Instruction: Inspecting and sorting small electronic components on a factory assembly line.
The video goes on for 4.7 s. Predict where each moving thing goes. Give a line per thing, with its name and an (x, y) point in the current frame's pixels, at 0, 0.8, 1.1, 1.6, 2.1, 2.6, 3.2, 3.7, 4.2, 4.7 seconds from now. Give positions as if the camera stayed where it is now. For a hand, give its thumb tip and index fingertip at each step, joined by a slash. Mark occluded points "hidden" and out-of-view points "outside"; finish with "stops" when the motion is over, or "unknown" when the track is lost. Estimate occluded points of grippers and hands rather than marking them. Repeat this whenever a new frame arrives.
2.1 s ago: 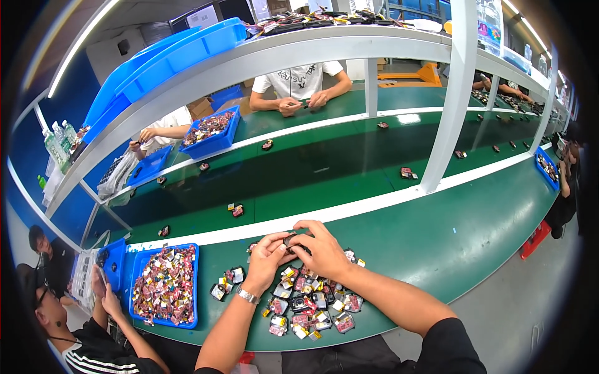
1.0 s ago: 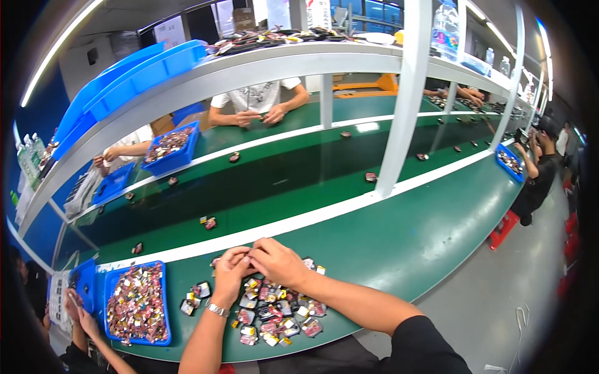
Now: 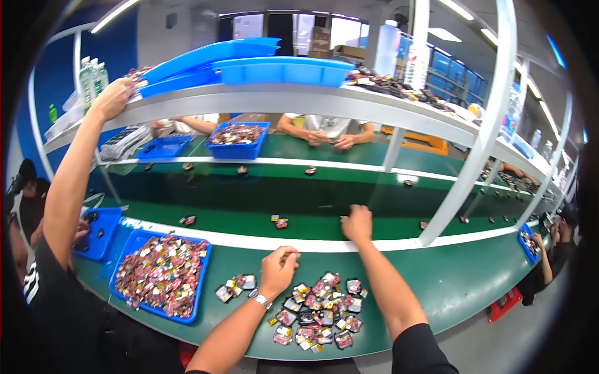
small black electronic module with red circuit board: (344, 220) (395, 221) stops
left hand: (288, 256)/(291, 254) (284, 255)/(289, 256) (294, 262)/(301, 260) (293, 262)/(301, 256) (296, 266)/(300, 253) (295, 268)/(301, 254) (298, 274)/(305, 262) (300, 272)/(305, 260) (296, 266)/(302, 259) (297, 266)/(301, 258)
right hand: (337, 215)/(342, 209) (310, 266)/(309, 240) (311, 273)/(306, 251) (308, 272)/(306, 261) (307, 279)/(308, 272) (304, 276)/(303, 270) (305, 275)/(304, 271) (306, 276)/(304, 272) (304, 273)/(302, 267) (304, 272)/(301, 264)

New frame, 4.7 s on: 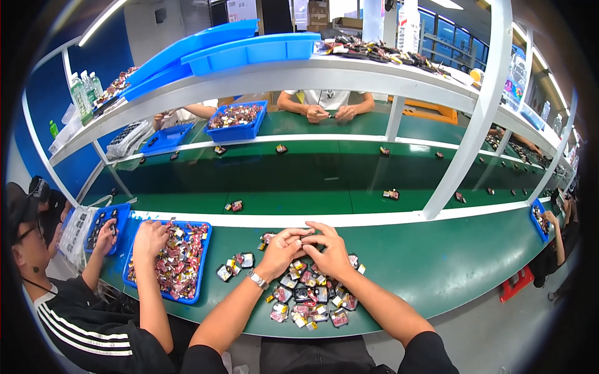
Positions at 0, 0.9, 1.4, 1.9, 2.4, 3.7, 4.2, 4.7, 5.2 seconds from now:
small black electronic module with red circuit board: (302, 240) (304, 242) (304, 237) (337, 179) (361, 199) stops
small black electronic module with red circuit board: (236, 206) (236, 206) (236, 206) (236, 206) (251, 206) (309, 237) (307, 241) (317, 240) (297, 245)
left hand: (301, 241)/(306, 233) (301, 240)/(305, 232) (299, 238)/(301, 231) (291, 230)/(292, 225) (273, 224)/(273, 222) (304, 243)/(309, 233) (307, 251)/(312, 236) (303, 245)/(309, 237) (304, 243)/(310, 236)
right hand: (308, 247)/(305, 240) (308, 241)/(309, 237) (307, 238)/(307, 230) (327, 188)/(332, 179) (274, 210)/(279, 195) (315, 250)/(314, 243) (314, 249)/(315, 246) (313, 250)/(312, 246) (311, 250)/(309, 244)

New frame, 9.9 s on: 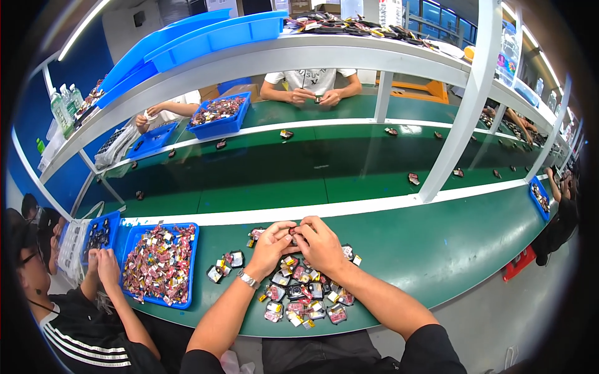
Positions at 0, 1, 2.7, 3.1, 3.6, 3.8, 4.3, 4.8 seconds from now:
small black electronic module with red circuit board: (293, 233) (347, 181) (371, 176) stops
left hand: (290, 235)/(294, 225) (288, 231)/(291, 225) (292, 237)/(293, 231) (294, 238)/(299, 227) (291, 243)/(297, 229) (294, 244)/(299, 227) (292, 244)/(296, 238) (293, 240)/(296, 239)
right hand: (298, 236)/(300, 231) (350, 191)/(352, 185) (308, 239)/(304, 231) (307, 246)/(305, 240) (302, 243)/(302, 240) (302, 241)/(302, 238) (302, 245)/(301, 239) (302, 248)/(300, 244)

